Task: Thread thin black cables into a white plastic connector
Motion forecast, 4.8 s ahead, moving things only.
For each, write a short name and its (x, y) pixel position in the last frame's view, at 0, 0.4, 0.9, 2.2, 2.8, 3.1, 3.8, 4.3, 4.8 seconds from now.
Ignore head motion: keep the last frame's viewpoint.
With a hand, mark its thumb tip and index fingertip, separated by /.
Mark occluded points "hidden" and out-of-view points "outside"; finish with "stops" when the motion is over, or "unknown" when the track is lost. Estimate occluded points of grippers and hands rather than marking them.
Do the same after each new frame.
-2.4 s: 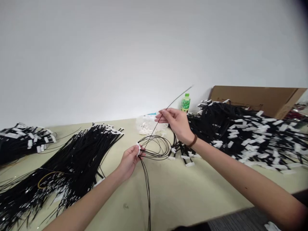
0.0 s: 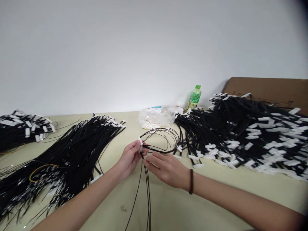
looped black cable bundle with white connector: (152, 146) (152, 145) (151, 148) (153, 154) (153, 156) (153, 157) (153, 157) (152, 156) (153, 154)
left hand: (142, 140)/(146, 145) (142, 141)/(146, 144) (142, 141)/(145, 145) (145, 143)/(148, 147) (147, 144)/(150, 151) (147, 145)/(150, 152) (147, 144)/(149, 151) (146, 144)/(147, 150) (145, 142)/(147, 148)
right hand: (148, 164)/(148, 167) (153, 162)/(149, 161) (174, 152)/(167, 150) (153, 142)/(154, 147) (152, 146)/(152, 148) (150, 148)/(151, 150) (154, 145)/(152, 147) (149, 147)/(150, 148) (159, 142)/(151, 142)

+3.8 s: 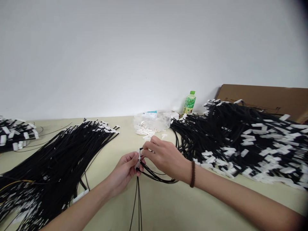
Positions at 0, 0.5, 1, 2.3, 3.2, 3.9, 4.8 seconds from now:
looped black cable bundle with white connector: (148, 167) (147, 166) (147, 164) (149, 165) (151, 166) (151, 170) (151, 156)
right hand: (148, 153)/(147, 156) (143, 156)/(144, 158) (154, 151)/(146, 151) (150, 158)/(151, 164) (148, 159)/(147, 162) (148, 161)/(147, 165) (144, 172)/(142, 173)

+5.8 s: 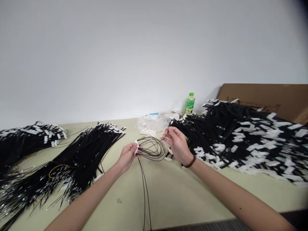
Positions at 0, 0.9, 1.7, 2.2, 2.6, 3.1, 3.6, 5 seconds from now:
right hand: (169, 128)/(167, 132) (148, 147)/(145, 150) (148, 150)/(146, 154) (148, 150)/(147, 154) (148, 151)/(147, 154) (149, 151)/(147, 154) (149, 151)/(147, 155) (148, 159)/(141, 158)

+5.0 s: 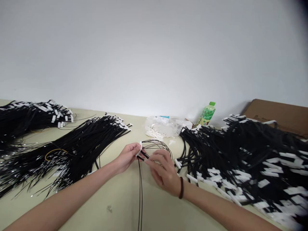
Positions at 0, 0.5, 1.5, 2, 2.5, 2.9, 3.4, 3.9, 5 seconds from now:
looped black cable bundle with white connector: (149, 151) (149, 152) (149, 153) (149, 155) (148, 157) (149, 157) (149, 158) (149, 162) (148, 163)
right hand: (152, 167)/(144, 163) (144, 171)/(140, 172) (147, 165)/(142, 164) (190, 121)/(187, 117) (153, 153)/(152, 155) (152, 154)/(152, 157) (152, 154)/(152, 158) (152, 156)/(151, 161) (152, 156)/(153, 162)

